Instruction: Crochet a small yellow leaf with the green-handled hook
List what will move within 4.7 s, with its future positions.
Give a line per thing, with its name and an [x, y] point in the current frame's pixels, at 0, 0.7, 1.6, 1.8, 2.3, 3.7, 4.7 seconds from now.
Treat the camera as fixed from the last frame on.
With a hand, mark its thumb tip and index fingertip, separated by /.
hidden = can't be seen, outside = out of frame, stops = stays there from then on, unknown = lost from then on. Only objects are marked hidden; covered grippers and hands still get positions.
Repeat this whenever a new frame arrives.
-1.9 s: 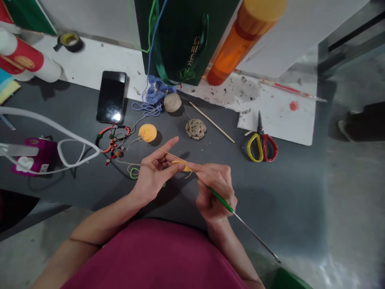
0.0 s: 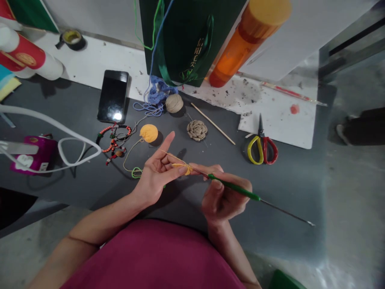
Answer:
green-handled crochet hook: [244, 192] [222, 206] [210, 199] [207, 196] [241, 181] [229, 177] [225, 176]
small yellow crochet leaf: [187, 169] [187, 168] [186, 169] [186, 171] [188, 171] [191, 174] [192, 176]
left hand: [189, 168]/[174, 129] [190, 165]/[173, 130] [189, 167]/[173, 129] [189, 169]/[182, 138] [189, 168]/[183, 141] [191, 173]/[187, 141] [191, 174]/[190, 146]
right hand: [214, 182]/[212, 175] [195, 182]/[187, 182] [191, 176]/[188, 174] [191, 175]/[189, 175] [218, 176]/[215, 173] [211, 172]/[207, 170] [207, 173]/[202, 171]

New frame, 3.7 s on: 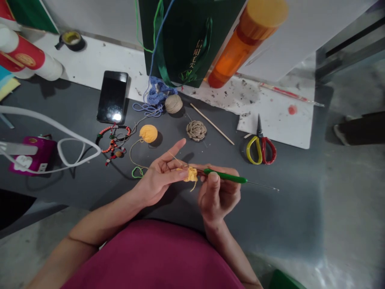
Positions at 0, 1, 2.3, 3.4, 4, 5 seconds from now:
green-handled crochet hook: [229, 177] [224, 176] [232, 166] [237, 179] [232, 166] [232, 178]
left hand: [191, 173]/[187, 141] [191, 174]/[190, 146] [190, 172]/[190, 151] [189, 169]/[188, 146] [191, 171]/[192, 151] [190, 171]/[188, 146]
right hand: [210, 172]/[207, 170] [206, 173]/[201, 171] [220, 167]/[211, 168] [221, 176]/[214, 173] [220, 165]/[212, 167] [214, 175]/[211, 172]

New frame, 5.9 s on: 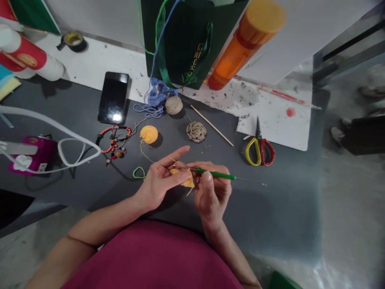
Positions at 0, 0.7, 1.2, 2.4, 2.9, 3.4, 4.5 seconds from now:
green-handled crochet hook: [218, 174] [216, 173] [215, 174] [220, 173] [220, 178] [224, 168] [244, 171]
small yellow crochet leaf: [188, 179] [192, 176] [189, 176] [194, 177] [195, 175] [195, 178] [192, 178]
left hand: [192, 174]/[189, 148] [193, 178]/[189, 145] [185, 164]/[187, 143] [193, 176]/[188, 144] [194, 178]/[191, 148] [194, 180]/[193, 149] [191, 171]/[191, 150]
right hand: [203, 172]/[199, 170] [196, 170]/[198, 170] [195, 170]/[196, 171] [202, 171]/[200, 171] [203, 172]/[207, 172] [211, 168]/[210, 167] [224, 171]/[219, 171]

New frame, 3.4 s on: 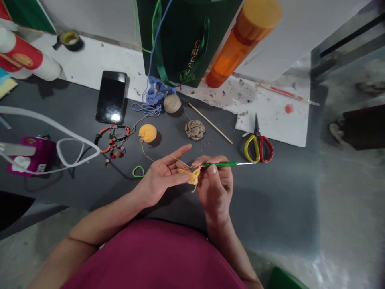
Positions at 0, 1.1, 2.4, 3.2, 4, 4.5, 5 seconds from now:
green-handled crochet hook: [223, 165] [243, 167] [227, 195] [242, 186] [224, 171] [223, 181] [234, 169]
left hand: [193, 177]/[192, 147] [189, 168]/[189, 148] [185, 170]/[179, 145] [187, 168]/[187, 144] [187, 169]/[188, 146] stops
right hand: [210, 165]/[209, 165] [222, 168]/[217, 168] [195, 175]/[195, 172] [214, 180]/[215, 173] [204, 170]/[201, 169] [201, 174]/[199, 172] [220, 168]/[213, 170]

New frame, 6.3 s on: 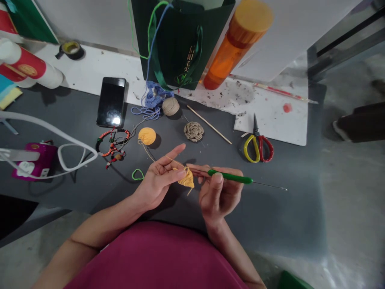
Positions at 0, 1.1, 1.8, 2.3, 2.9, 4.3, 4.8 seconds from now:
green-handled crochet hook: [232, 177] [219, 175] [227, 177] [230, 169] [211, 187] [210, 187] [214, 174]
small yellow crochet leaf: [187, 178] [190, 180] [188, 179] [185, 180] [187, 182] [186, 181] [189, 186]
left hand: [187, 171]/[185, 147] [190, 176]/[185, 148] [188, 173]/[184, 144] [186, 171]/[187, 149] [188, 172]/[184, 147] [189, 175]/[181, 143] [192, 178]/[187, 145]
right hand: [215, 175]/[211, 173] [203, 172]/[200, 172] [209, 174]/[206, 172] [220, 168]/[211, 169] [192, 177]/[191, 174] [190, 177]/[191, 174] [197, 173]/[194, 173]

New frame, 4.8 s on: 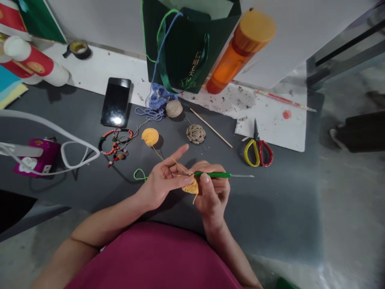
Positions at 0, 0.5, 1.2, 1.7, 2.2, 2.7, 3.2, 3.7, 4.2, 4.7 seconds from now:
green-handled crochet hook: [217, 175] [219, 183] [209, 186] [225, 169] [235, 169] [241, 173] [245, 182] [218, 205] [226, 197] [236, 170]
small yellow crochet leaf: [191, 186] [190, 180] [191, 178] [194, 178] [191, 176] [191, 176] [190, 176] [188, 173] [188, 175] [189, 177]
left hand: [194, 179]/[189, 146] [194, 175]/[177, 138] [193, 178]/[184, 141] [193, 177]/[188, 145] [191, 174]/[186, 145] [191, 174]/[185, 145] [190, 172]/[182, 144] [189, 172]/[180, 140] [189, 174]/[185, 143] [189, 174]/[189, 146]
right hand: [200, 174]/[196, 174] [198, 176]/[197, 173] [194, 177]/[197, 176] [212, 168]/[208, 168] [222, 170]/[214, 170] [223, 174]/[217, 173] [214, 178]/[210, 175] [191, 182]/[190, 179] [200, 184]/[202, 180] [224, 172]/[215, 171]

